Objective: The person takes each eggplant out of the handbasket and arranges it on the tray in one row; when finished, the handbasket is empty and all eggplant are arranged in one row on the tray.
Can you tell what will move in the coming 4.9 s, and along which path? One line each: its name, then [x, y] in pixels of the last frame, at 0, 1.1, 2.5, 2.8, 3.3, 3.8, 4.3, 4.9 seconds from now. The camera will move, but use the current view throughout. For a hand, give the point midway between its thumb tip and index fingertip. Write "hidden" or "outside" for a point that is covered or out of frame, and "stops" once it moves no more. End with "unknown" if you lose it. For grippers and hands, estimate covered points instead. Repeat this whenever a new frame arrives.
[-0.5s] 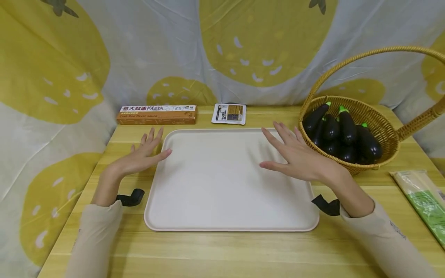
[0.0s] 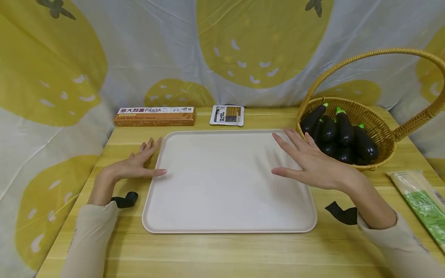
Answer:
dark purple eggplant: [365, 144] [365, 144] [364, 145] [364, 144] [365, 138] [360, 140] [304, 140] [217, 145]
right hand: [270, 152] [349, 117] [358, 129] [358, 128] [367, 122] [358, 126] [302, 129] [211, 137]

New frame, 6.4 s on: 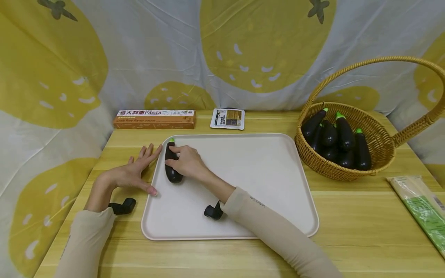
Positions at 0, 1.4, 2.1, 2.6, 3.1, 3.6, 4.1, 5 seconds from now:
right hand: [162, 154] [160, 154] [235, 129] [314, 121] [347, 118] [345, 120] [339, 124] [348, 121]

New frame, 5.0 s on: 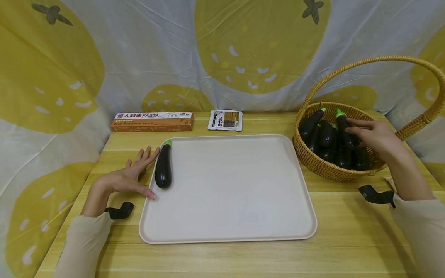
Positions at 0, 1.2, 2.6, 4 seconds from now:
dark purple eggplant: [346, 130] [311, 165] [181, 163] [175, 166]
right hand: [345, 121] [307, 156] [172, 157] [167, 158]

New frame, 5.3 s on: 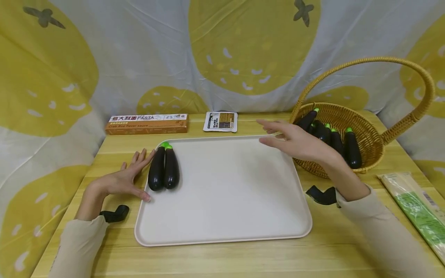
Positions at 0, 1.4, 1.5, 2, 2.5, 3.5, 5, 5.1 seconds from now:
dark purple eggplant: [322, 134] [322, 134] [322, 134] [319, 135] [322, 135] [335, 137] [216, 159] [208, 160]
right hand: [254, 130] [314, 121] [314, 122] [315, 125] [320, 125] [337, 129] [212, 155] [204, 156]

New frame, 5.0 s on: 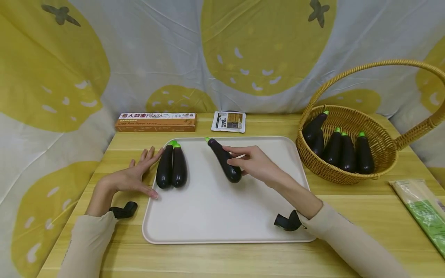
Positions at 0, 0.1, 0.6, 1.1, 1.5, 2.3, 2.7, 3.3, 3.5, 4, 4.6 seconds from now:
dark purple eggplant: [224, 160] [216, 160] [195, 162] [191, 162] stops
right hand: [220, 155] [212, 156] [190, 156] [185, 156] [184, 157] [184, 158] [183, 158] [213, 147] [236, 143] [297, 131] [319, 120]

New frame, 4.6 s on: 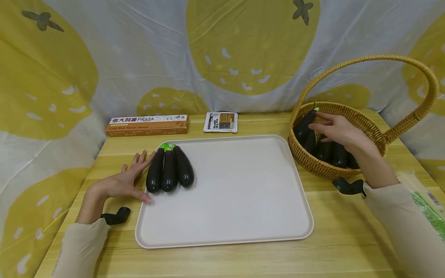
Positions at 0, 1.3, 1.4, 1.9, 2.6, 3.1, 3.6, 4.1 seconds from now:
dark purple eggplant: [305, 123] [305, 124] [304, 124] [304, 123] [307, 127] [317, 144] [281, 167] [225, 164]
right hand: [309, 117] [305, 117] [305, 117] [306, 116] [307, 119] [316, 137] [279, 162] [222, 161]

